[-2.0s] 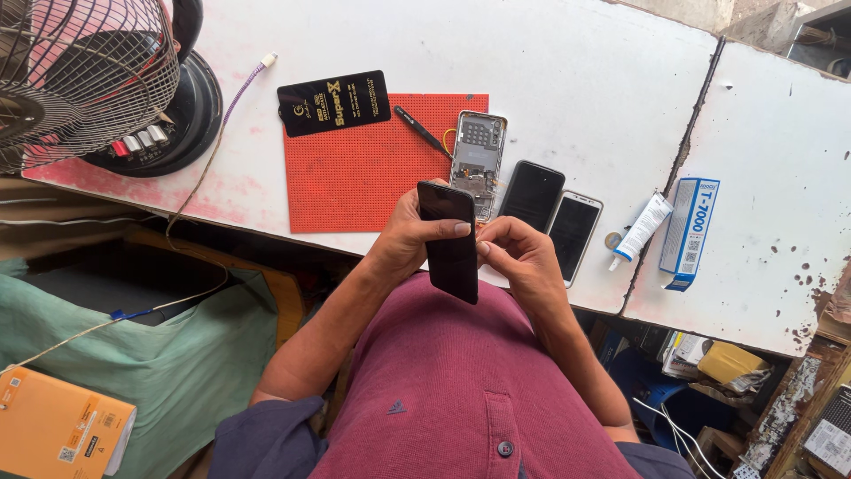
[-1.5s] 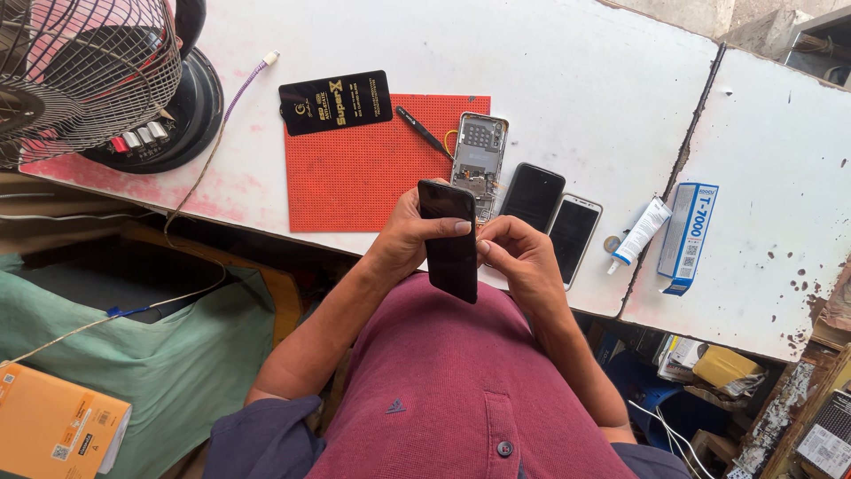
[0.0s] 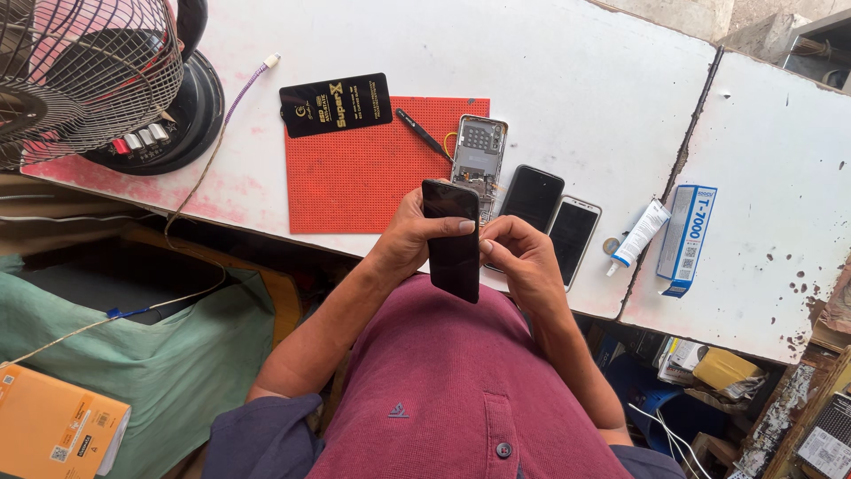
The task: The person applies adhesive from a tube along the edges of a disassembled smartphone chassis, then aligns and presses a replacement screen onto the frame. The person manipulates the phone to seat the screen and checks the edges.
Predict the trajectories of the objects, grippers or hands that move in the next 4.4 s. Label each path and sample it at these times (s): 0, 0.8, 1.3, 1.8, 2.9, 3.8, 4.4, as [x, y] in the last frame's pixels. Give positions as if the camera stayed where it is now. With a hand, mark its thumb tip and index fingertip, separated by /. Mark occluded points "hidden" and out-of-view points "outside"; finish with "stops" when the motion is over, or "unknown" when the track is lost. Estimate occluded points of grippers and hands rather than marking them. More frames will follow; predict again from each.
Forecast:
black smartphone with exposed back internals: [452, 241] [452, 241] [451, 240] [450, 240] [449, 239] [448, 254] [478, 282]
left hand: [467, 225]/[464, 206] [468, 227]/[463, 208] [466, 225]/[462, 205] [464, 224]/[462, 204] [463, 225]/[455, 202] [458, 269]/[433, 236] [472, 297]/[456, 268]
right hand: [483, 242]/[482, 242] [483, 242]/[482, 242] [483, 241]/[481, 240] [482, 241]/[480, 240] [480, 241]/[478, 240] [465, 277]/[474, 250] [499, 278]/[510, 275]

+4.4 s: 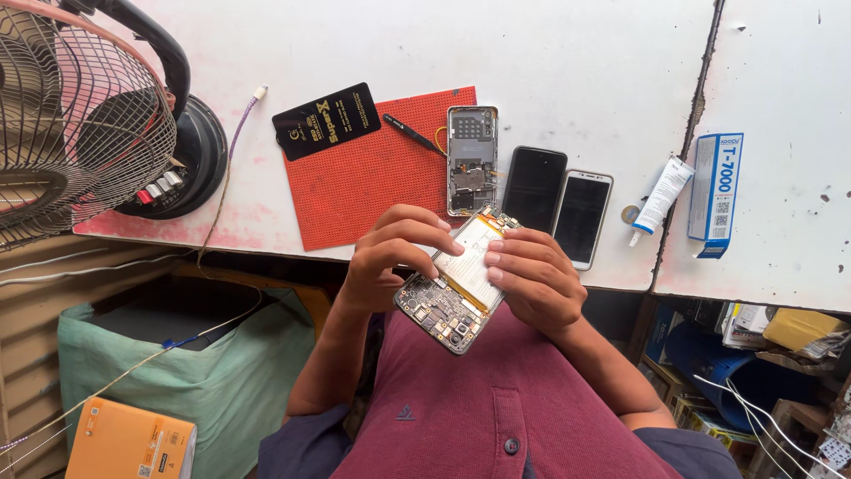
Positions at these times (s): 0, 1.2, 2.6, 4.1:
black smartphone with exposed back internals: [459, 282] [461, 285] [456, 241] [451, 250]
left hand: [455, 297]/[433, 272] [456, 299]/[444, 277] [457, 229]/[443, 191] [456, 238]/[442, 215]
right hand: [484, 274]/[491, 270] [491, 268]/[494, 267] [473, 262]/[473, 238] [488, 254]/[479, 249]

